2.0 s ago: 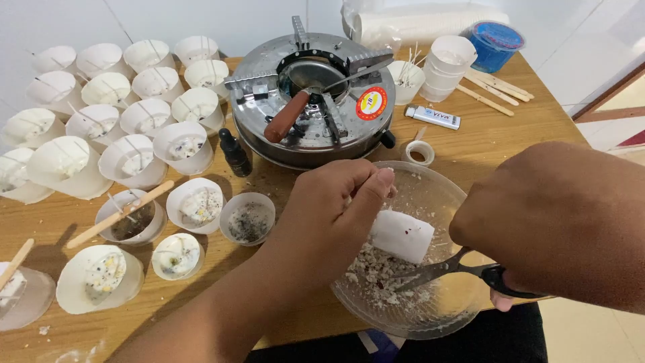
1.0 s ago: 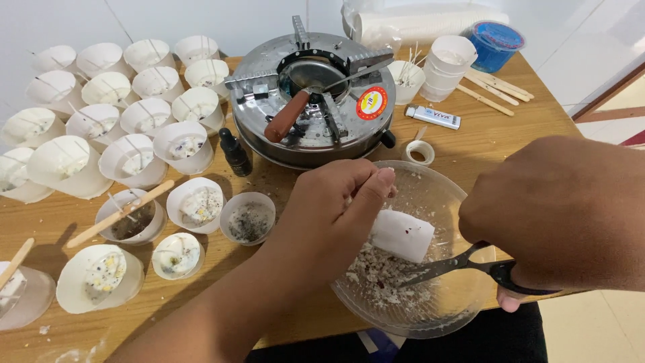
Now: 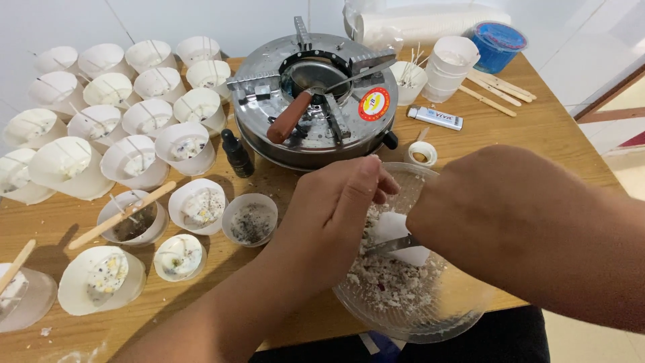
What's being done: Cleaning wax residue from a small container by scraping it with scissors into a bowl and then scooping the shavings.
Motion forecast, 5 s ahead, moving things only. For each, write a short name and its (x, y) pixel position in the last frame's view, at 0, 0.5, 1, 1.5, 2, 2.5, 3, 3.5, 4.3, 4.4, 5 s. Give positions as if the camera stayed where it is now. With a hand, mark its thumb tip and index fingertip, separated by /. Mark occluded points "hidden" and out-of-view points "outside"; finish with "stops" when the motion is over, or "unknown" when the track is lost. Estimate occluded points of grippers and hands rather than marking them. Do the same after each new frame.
black-handled scissors: (410, 241) (420, 224) (428, 219) (413, 249) (417, 225) (424, 223) (419, 225) (437, 223) (444, 213) (441, 209) (440, 207)
left hand: (370, 159)/(393, 199) (352, 156)/(399, 185) (349, 160)/(396, 173) (345, 161)/(393, 174) (345, 160)/(393, 177) (350, 160)/(395, 177) (345, 162)/(387, 146) (348, 162)/(392, 179) (347, 163)/(389, 152) (348, 163)/(389, 177) (349, 164)/(391, 153)
right hand: (470, 215)/(470, 246) (458, 242)/(429, 187) (477, 248)/(462, 188) (465, 213)/(463, 233) (464, 228)/(481, 212) (497, 205)/(494, 218) (480, 196)/(471, 208) (484, 236)/(490, 211) (495, 229)/(522, 208) (492, 219)/(517, 206) (475, 243)/(509, 195)

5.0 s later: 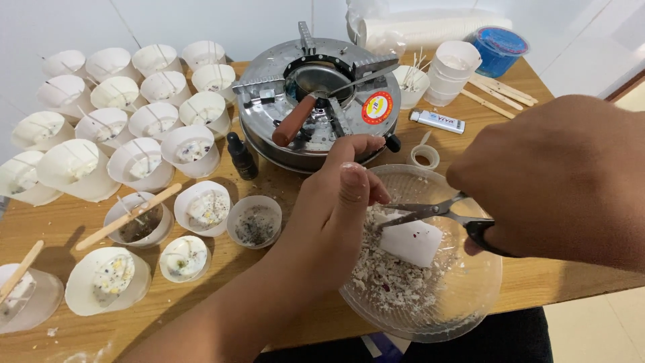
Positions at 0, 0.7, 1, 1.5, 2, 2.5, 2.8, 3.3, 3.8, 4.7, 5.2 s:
black-handled scissors: (440, 210) (428, 226) (422, 224) (418, 236) (425, 253) (440, 260) (445, 253) (429, 243) (422, 236) (431, 222) (420, 216)
left hand: (350, 168)/(392, 156) (353, 165)/(391, 148) (351, 165)/(389, 146) (348, 166)/(386, 207) (353, 162)/(394, 159) (353, 165)/(389, 144) (355, 163)/(389, 145) (354, 168)/(389, 149) (355, 164)/(390, 147) (351, 164)/(395, 176) (347, 161)/(394, 171)
right hand: (475, 246)/(509, 198) (461, 259)/(475, 219) (487, 215)/(496, 235) (484, 222)/(480, 245) (483, 242)/(485, 247) (478, 288)/(488, 243) (490, 278)/(500, 238) (485, 233)/(492, 235) (483, 218)/(488, 242) (484, 229)/(453, 193) (475, 220)/(480, 195)

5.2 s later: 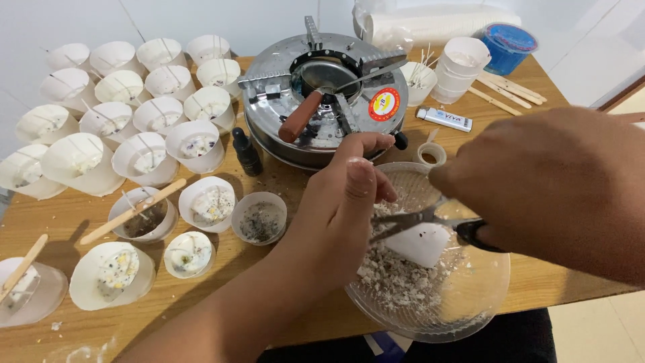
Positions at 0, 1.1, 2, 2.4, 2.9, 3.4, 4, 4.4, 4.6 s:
black-handled scissors: (426, 216) (515, 259) (522, 232) (499, 218) (464, 197) (488, 151) (471, 159) (458, 139) (460, 141)
white wax block: (417, 241) (435, 244) (430, 202) (426, 201) (376, 164) (388, 172) (430, 168) (413, 239) (442, 244)
left hand: (357, 160)/(402, 170) (420, 276)/(461, 208) (435, 216)/(426, 165) (431, 218)/(422, 161) (347, 145)/(363, 114) (358, 142)/(373, 123) (408, 177)/(398, 129) (416, 260)/(425, 222) (442, 263)/(449, 230)
right hand: (482, 221)/(487, 196) (566, 308)/(588, 251) (566, 255)/(536, 214) (554, 240)/(515, 197) (505, 217)/(464, 175) (488, 187)/(465, 147) (472, 143)/(476, 119) (463, 144)/(464, 110) (465, 143)/(466, 109)

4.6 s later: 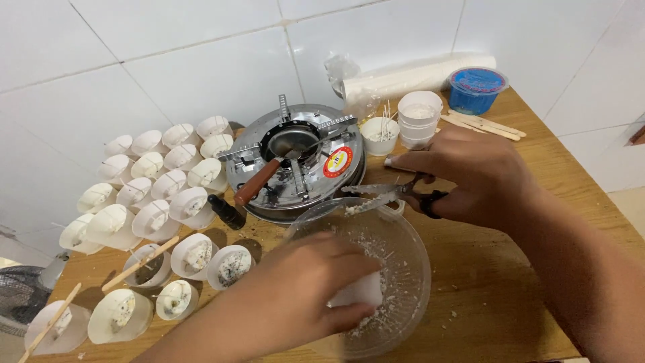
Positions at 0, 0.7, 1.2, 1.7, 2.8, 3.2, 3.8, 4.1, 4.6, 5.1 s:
black-handled scissors: (400, 191) (399, 180) (400, 181) (388, 206) (372, 220) (370, 222) (371, 212) (372, 213) (370, 214) (380, 209)
white wax block: (358, 291) (370, 288) (341, 238) (325, 220) (322, 222) (325, 228) (326, 225) (325, 226) (321, 221) (318, 221)
left hand: (365, 309)/(376, 277) (360, 307)/(363, 288) (331, 224)/(348, 197) (301, 200)/(332, 183) (294, 200)/(315, 189) (298, 205)/(324, 193) (300, 203)/(322, 190) (301, 207)/(323, 193) (295, 201)/(320, 187) (290, 200)/(316, 186)
right hand: (410, 191)/(396, 162) (404, 185)/(398, 165) (403, 187)/(401, 159) (393, 196)/(379, 174) (382, 212)/(360, 188) (381, 206)/(360, 192) (371, 213)/(357, 185) (384, 204)/(365, 185) (375, 209)/(362, 183) (371, 212)/(367, 180)

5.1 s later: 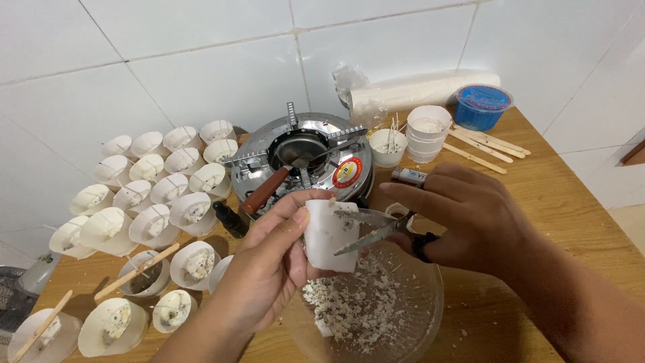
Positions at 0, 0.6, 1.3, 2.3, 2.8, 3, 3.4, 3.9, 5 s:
black-handled scissors: (395, 225) (391, 224) (388, 219) (385, 217) (388, 220) (388, 216) (388, 217) (385, 240) (390, 242)
left hand: (304, 212)/(329, 199) (303, 216)/(330, 200) (302, 212)/(332, 203) (291, 209)/(322, 194) (298, 214)/(326, 199) (299, 213)/(328, 199) (302, 214)/(328, 201) (304, 216)/(332, 204) (306, 218)/(333, 208)
right hand: (385, 227)/(384, 195) (388, 223)/(384, 197) (403, 211)/(391, 193) (403, 212)/(386, 198) (398, 215)/(389, 192) (407, 206)/(394, 192) (406, 207)/(396, 192) (400, 233)/(390, 221) (401, 229)/(390, 219)

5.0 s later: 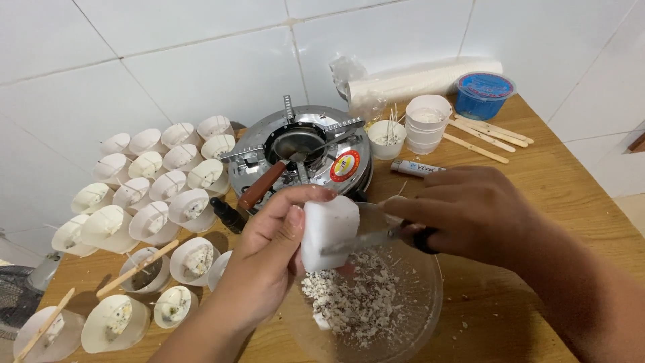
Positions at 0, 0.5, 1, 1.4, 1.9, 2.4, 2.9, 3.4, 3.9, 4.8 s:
black-handled scissors: (387, 235) (383, 242) (385, 226) (381, 239) (405, 218) (391, 218) (383, 210) (383, 207) (383, 203) (384, 209)
white wax block: (330, 233) (329, 235) (329, 237) (332, 239) (325, 226) (305, 211) (318, 213) (318, 215) (318, 214) (319, 219)
left hand: (300, 212)/(328, 202) (298, 212)/(327, 200) (299, 214)/(330, 202) (304, 218)/(336, 205) (304, 229)/(328, 184) (323, 231)/(311, 179) (334, 232)/(329, 183) (332, 231)/(326, 185) (333, 230)/(327, 185) (340, 236)/(328, 188)
right hand: (399, 221)/(387, 212) (402, 227)/(382, 223) (393, 221)/(383, 209) (397, 227)/(384, 220) (397, 214)/(388, 189) (402, 214)/(396, 181) (408, 200)/(394, 179) (404, 206)/(394, 175) (417, 193)/(394, 170) (403, 203)/(386, 179)

